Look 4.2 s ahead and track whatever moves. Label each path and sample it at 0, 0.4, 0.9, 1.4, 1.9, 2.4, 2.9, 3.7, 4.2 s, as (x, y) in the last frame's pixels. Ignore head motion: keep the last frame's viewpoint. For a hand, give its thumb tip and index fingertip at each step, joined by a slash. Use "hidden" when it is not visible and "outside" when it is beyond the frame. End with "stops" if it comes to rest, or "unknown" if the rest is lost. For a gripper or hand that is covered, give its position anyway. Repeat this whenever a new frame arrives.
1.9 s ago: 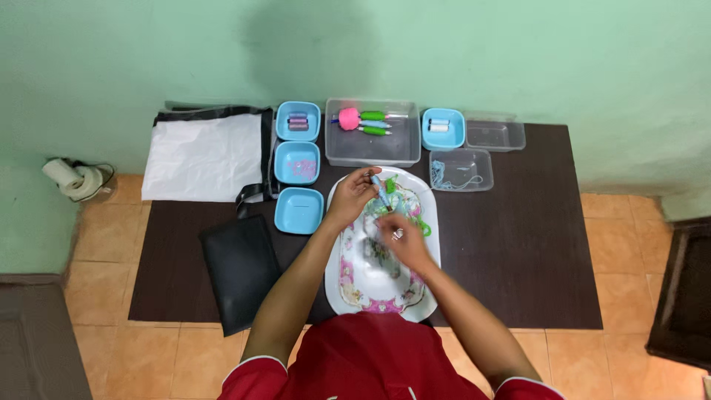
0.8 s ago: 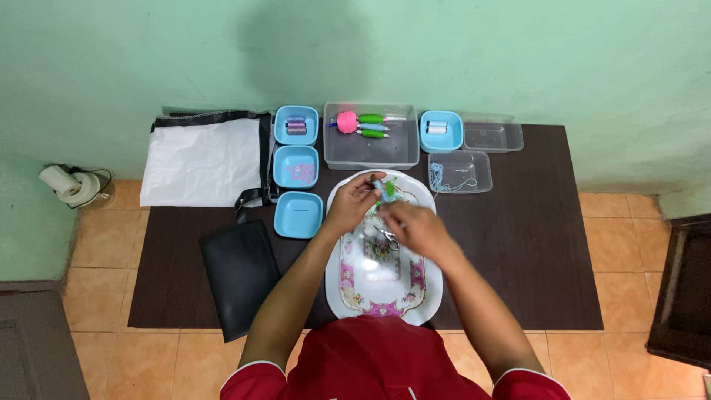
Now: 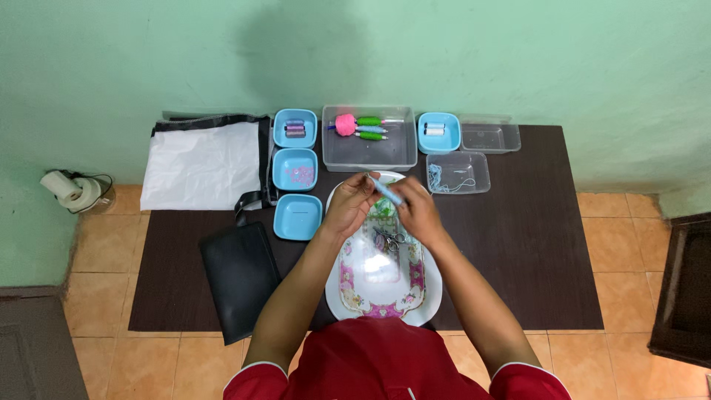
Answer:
stick wound with light blue yarn: (387, 192) (375, 183) (362, 178) (312, 159) (274, 153) (337, 165) (346, 161) (357, 165) (359, 163)
tangled light blue yarn strand: (397, 211) (392, 203) (394, 201) (408, 197) (396, 208) (369, 216) (370, 211) (369, 208) (379, 212)
left hand: (368, 182)/(376, 177) (361, 177)/(362, 171) (351, 172)/(355, 168) (305, 158)/(317, 157) (264, 148)/(279, 145) (330, 159)/(343, 159) (343, 162)/(355, 160) (352, 165)/(366, 164) (357, 164)/(368, 163)
right hand: (392, 192)/(393, 189) (385, 205)/(387, 193) (395, 201)/(396, 196) (448, 182)/(445, 183) (435, 206)/(436, 199) (372, 219)/(374, 210) (378, 210)/(378, 204) (371, 211)/(375, 202) (397, 213)/(393, 216)

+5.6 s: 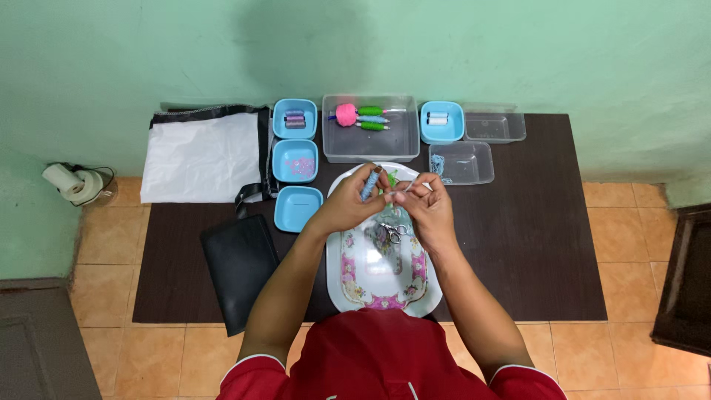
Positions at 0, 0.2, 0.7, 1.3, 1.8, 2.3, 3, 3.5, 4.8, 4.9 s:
stick wound with light blue yarn: (369, 184) (368, 184) (352, 180) (330, 169) (345, 174) (358, 186) (340, 179) (278, 160) stops
tangled light blue yarn strand: (393, 209) (394, 209) (401, 199) (388, 195) (378, 201) (399, 196) (393, 190) (395, 169) (394, 196) (395, 199)
left hand: (392, 199)/(387, 186) (389, 200)/(383, 185) (366, 194)/(368, 182) (342, 183)/(344, 170) (360, 187)/(361, 179) (377, 200)/(374, 190) (357, 187)/(358, 160) (298, 163)/(299, 151) (298, 148)/(294, 158) (288, 150)/(293, 160)
right hand: (405, 193)/(414, 187) (411, 185)/(417, 179) (465, 164)/(474, 161) (477, 160)/(484, 162) (400, 196)/(397, 191) (454, 166)/(445, 171) (462, 166)/(449, 172) (480, 158)/(469, 166) (405, 208)/(401, 199) (402, 204)/(399, 199)

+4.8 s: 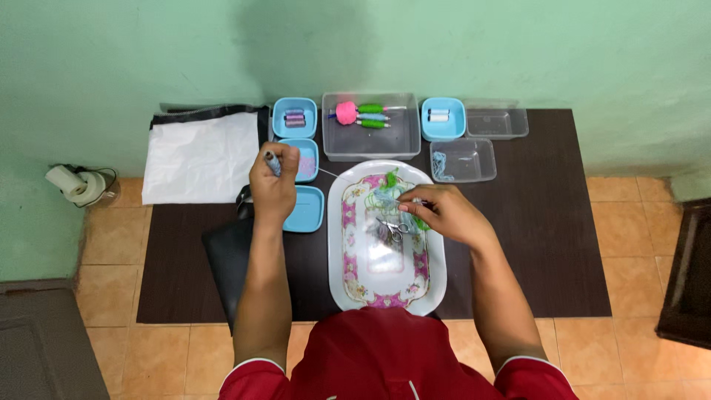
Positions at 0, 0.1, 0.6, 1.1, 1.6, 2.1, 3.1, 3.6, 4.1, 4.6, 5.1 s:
stick wound with light blue yarn: (273, 164) (271, 163) (362, 183) (353, 207) (372, 190) (357, 192) (310, 170) (322, 171) (355, 199) (361, 205) (359, 207)
tangled light blue yarn strand: (393, 196) (393, 198) (395, 194) (396, 198) (404, 207) (403, 199) (398, 197) (399, 196) (404, 202) (405, 208) (405, 209)
left hand: (295, 149)/(293, 159) (286, 151)/(291, 161) (394, 196)/(385, 180) (371, 224)/(369, 216) (406, 200)/(401, 195) (390, 196)/(384, 192) (334, 167)/(327, 185) (339, 158)/(336, 175) (396, 204)/(397, 183) (400, 204)/(398, 201) (396, 208)/(403, 194)
right hand: (405, 208)/(400, 198) (401, 204)/(398, 198) (399, 192)/(402, 183) (445, 166)/(448, 159) (412, 198)/(409, 190) (432, 186)/(429, 184) (432, 191)/(427, 207) (422, 192)/(415, 191) (422, 198)/(416, 195) (424, 208)/(419, 205) (422, 211)/(418, 207)

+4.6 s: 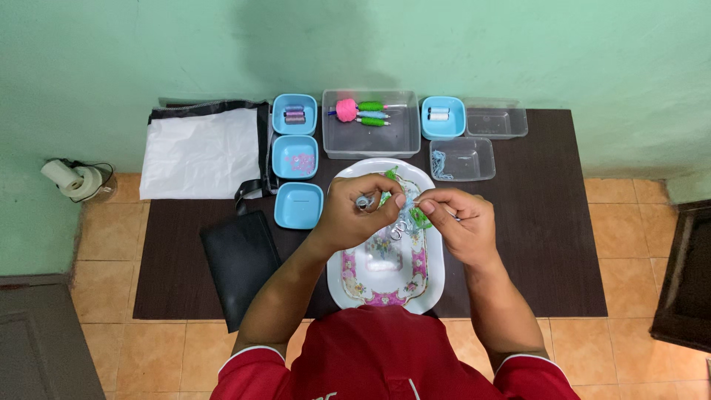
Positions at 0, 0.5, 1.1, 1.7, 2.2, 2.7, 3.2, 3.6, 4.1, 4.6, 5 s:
stick wound with light blue yarn: (363, 202) (361, 205) (372, 210) (368, 209) (365, 208) (367, 213) (364, 211) (364, 210) (376, 215) (375, 211) (375, 206)
tangled light blue yarn strand: (407, 207) (407, 207) (413, 214) (409, 212) (410, 206) (424, 217) (411, 211) stops
left hand: (403, 202)/(400, 199) (399, 206)/(405, 192) (408, 211)/(409, 206) (402, 212)/(399, 212) (400, 201)/(406, 201) (409, 213)/(407, 206) (404, 205)/(405, 198) (404, 203)/(403, 194) (420, 226)/(410, 201) (407, 214)/(403, 203) (404, 216)/(404, 208)
right hand: (426, 206)/(420, 203) (424, 209)/(420, 205) (429, 204)/(429, 199) (428, 203)/(435, 190) (414, 217)/(420, 208) (435, 225)/(440, 218) (426, 205)/(423, 202) (429, 203)/(425, 203) (425, 204)/(424, 204) (427, 197)/(426, 203) (434, 191)/(432, 195)

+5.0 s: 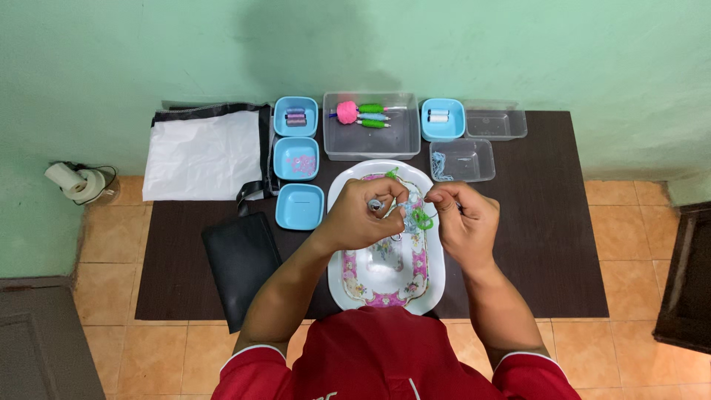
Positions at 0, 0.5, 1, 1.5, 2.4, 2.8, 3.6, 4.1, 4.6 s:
stick wound with light blue yarn: (374, 206) (359, 200) (365, 201) (352, 187) (282, 162) (293, 162) (286, 155) (271, 154) (256, 154)
tangled light blue yarn strand: (409, 211) (405, 204) (409, 191) (400, 192) (355, 174) (353, 176) (353, 174) (353, 163) (344, 166)
left hand: (404, 215)/(403, 207) (398, 207)/(395, 195) (402, 196)/(400, 190) (382, 183)/(385, 184) (310, 153)/(286, 166) (311, 164)/(301, 166) (313, 150)/(292, 163) (296, 146)/(276, 166) (283, 144)/(266, 165)
right hand: (433, 190)/(431, 194) (419, 201)/(420, 192) (405, 206)/(421, 192) (447, 187)/(442, 194) (513, 145)/(513, 179) (538, 146)/(521, 177) (437, 183)/(451, 199) (458, 173)/(467, 193) (474, 171)/(463, 178)

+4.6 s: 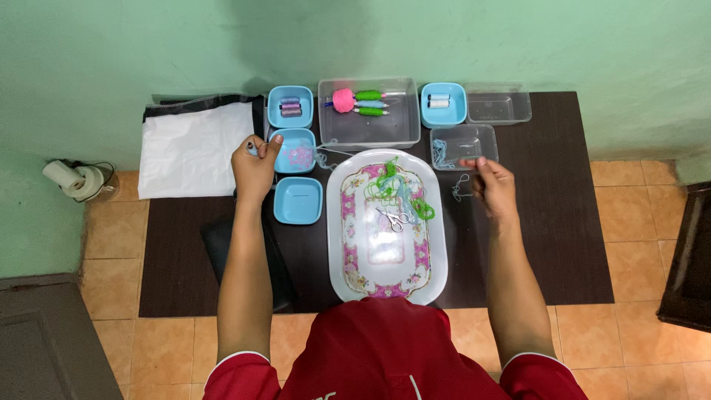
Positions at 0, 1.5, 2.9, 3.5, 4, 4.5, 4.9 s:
stick wound with light blue yarn: (252, 149) (348, 185) (345, 204) (348, 223) hidden hidden hidden
tangled light blue yarn strand: (344, 158) (396, 196) (393, 208) stops
small metal scissors: (394, 220) (394, 220) (394, 220) (397, 223) (400, 237) (386, 234) (376, 225)
left hand: (280, 137)/(263, 160) (371, 191)/(372, 192) (354, 206)/(351, 206) (356, 223)/(351, 221) (373, 217)/(369, 206) (365, 211)/(364, 210) (361, 213)/(360, 212)
right hand: (480, 160)/(468, 167) (392, 207)/(389, 176) (406, 202)/(405, 197) (401, 229)/(402, 223) (410, 237)/(409, 233) (386, 246)/(385, 234) (376, 229)/(371, 231)

